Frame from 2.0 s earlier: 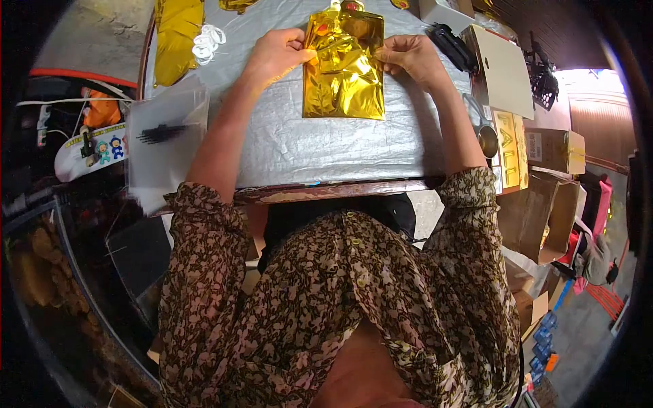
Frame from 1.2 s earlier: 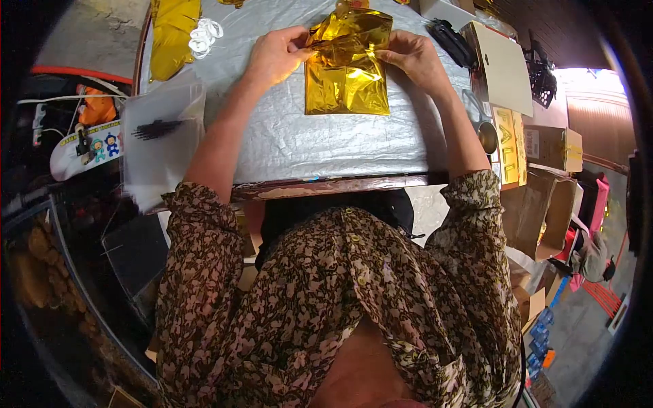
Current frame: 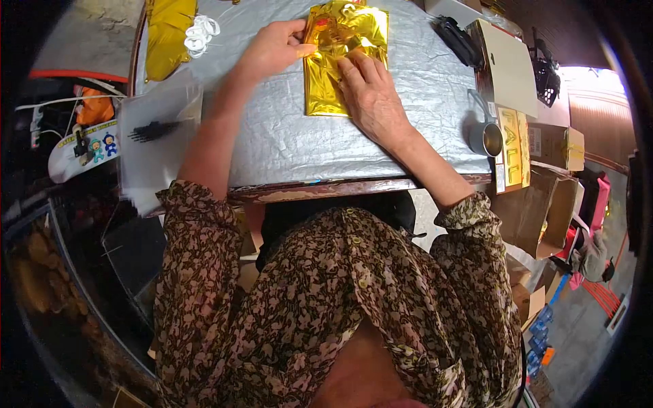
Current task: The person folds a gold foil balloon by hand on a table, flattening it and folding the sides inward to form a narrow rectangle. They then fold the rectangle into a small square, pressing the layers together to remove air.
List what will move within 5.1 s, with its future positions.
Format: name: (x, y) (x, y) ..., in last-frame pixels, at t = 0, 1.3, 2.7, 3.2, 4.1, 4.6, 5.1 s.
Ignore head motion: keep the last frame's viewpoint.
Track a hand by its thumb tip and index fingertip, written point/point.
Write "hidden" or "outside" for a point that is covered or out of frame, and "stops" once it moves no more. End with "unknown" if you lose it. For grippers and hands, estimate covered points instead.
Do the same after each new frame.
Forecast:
gold foil balloon: (343, 57) (341, 76) (353, 80) (352, 80) (341, 78) (337, 75) (333, 78)
left hand: (313, 48)/(312, 37) (316, 52)/(331, 44) (311, 60)/(328, 53) (311, 60)/(328, 52) (308, 59)/(327, 50) (308, 56)/(316, 38) (306, 58)/(313, 47)
right hand: (343, 86)/(341, 58) (343, 87)/(336, 61) (393, 69)/(382, 52) (394, 75)/(379, 54) (352, 76)/(352, 45) (327, 86)/(332, 48) (341, 71)/(333, 54)

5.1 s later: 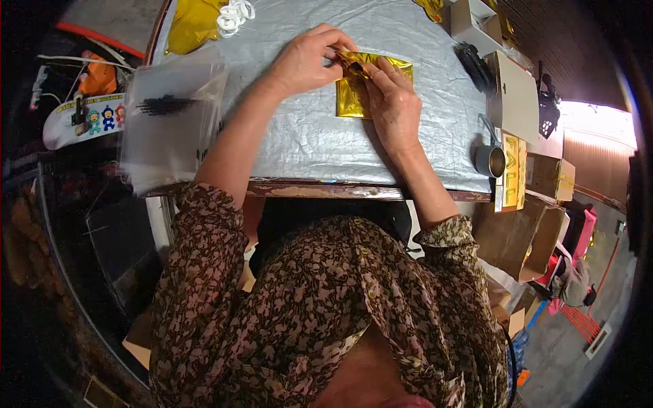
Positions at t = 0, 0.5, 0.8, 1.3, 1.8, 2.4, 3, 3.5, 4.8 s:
gold foil balloon: (362, 86) (361, 85) (361, 84) (364, 87) (366, 89) (365, 89) (363, 85) (363, 89) (372, 96)
left hand: (339, 62)/(348, 52) (335, 52)/(345, 48) (336, 49)/(346, 44) (337, 64)/(355, 55) (342, 68)/(358, 56) (342, 71)/(352, 59) (350, 60)/(339, 49) (346, 74)/(332, 59) (419, 53)/(410, 48)
right hand: (370, 80)/(367, 62) (369, 84)/(363, 64) (369, 86)/(363, 65) (370, 84)/(366, 61) (370, 82)/(368, 63) (368, 81)/(367, 64) (356, 89)/(365, 70) (351, 102)/(364, 72) (403, 97)/(395, 96)

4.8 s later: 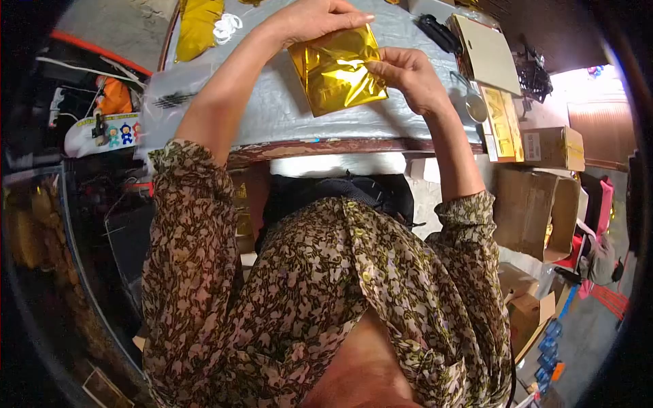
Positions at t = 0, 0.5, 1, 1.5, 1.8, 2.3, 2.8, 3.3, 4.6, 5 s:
gold foil balloon: (339, 69) (339, 67) (351, 40) (346, 35) (341, 41) (340, 49) (344, 54) (344, 44) (353, 18) (345, 55)
left hand: (368, 20)/(366, 22) (348, 17)/(337, 25) (306, 1)/(306, 1) (336, 69)/(336, 51) (328, 31)/(331, 19) (326, 33)/(329, 27) (327, 31)/(330, 30) (341, 52)/(344, 51) (326, 33)/(321, 24) (308, 76)/(319, 70)
right hand: (367, 65)/(362, 67) (367, 60)/(362, 68) (381, 45)/(374, 50) (383, 51)/(371, 51) (379, 51)/(367, 51) (374, 54)/(368, 62) (372, 33)/(374, 46) (374, 30)/(372, 36) (381, 25)/(373, 23) (408, 51)/(404, 39)

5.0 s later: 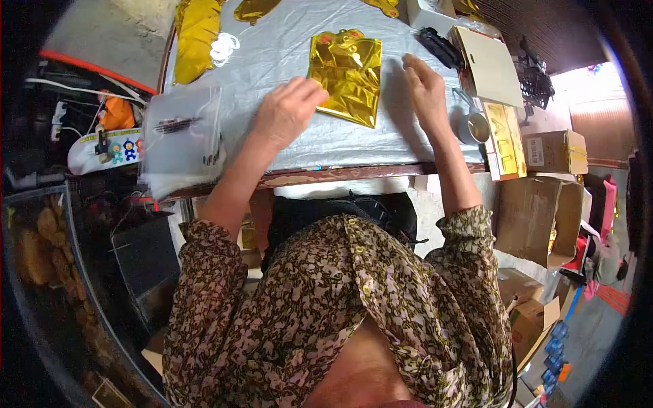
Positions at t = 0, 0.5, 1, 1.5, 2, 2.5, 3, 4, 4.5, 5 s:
gold foil balloon: (346, 79) (346, 84) (342, 86) (340, 87) (340, 87) (335, 86) (333, 87) stops
left hand: (309, 102)/(320, 96) (325, 120)/(334, 101) (323, 91)/(322, 62) (322, 92)/(322, 63) (321, 93)/(319, 65) (293, 53)/(305, 44) (299, 58)/(300, 49) (299, 72)/(308, 45) (298, 63)/(311, 45) (300, 58)/(307, 49)
right hand: (408, 69)/(405, 56) (348, 102)/(344, 76) (344, 105)/(340, 73) (355, 90)/(361, 63) (336, 102)/(332, 86) (333, 101)/(326, 83) (327, 105)/(315, 90) (326, 109)/(315, 95) stops

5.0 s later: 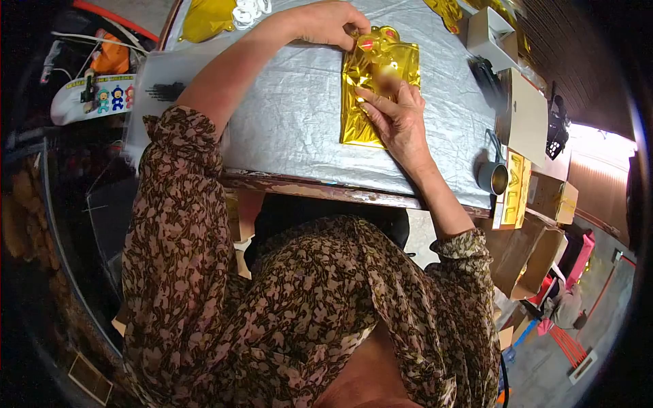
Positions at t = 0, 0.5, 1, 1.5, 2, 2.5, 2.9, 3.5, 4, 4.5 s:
left hand: (352, 46)/(361, 38) (360, 45)/(367, 38) (360, 42)/(368, 41) (357, 36)/(356, 36) (351, 32)/(363, 26) (341, 33)/(349, 17) (349, 44)/(360, 26) (344, 56)/(343, 51) (342, 70)/(343, 57) (339, 66)/(342, 56)
right hand: (365, 109)/(360, 92) (365, 108)/(360, 86) (365, 106)/(358, 86) (363, 106)/(353, 84) stops

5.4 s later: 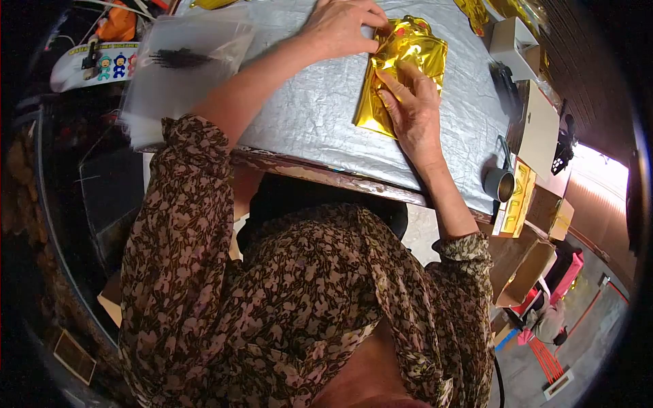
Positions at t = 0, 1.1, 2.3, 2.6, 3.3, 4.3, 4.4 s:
left hand: (376, 44)/(379, 32) (387, 43)/(385, 23) (383, 27)/(377, 15) (388, 39)/(374, 15) (378, 41)/(382, 27) (366, 67)/(370, 65) (375, 72)/(379, 69)

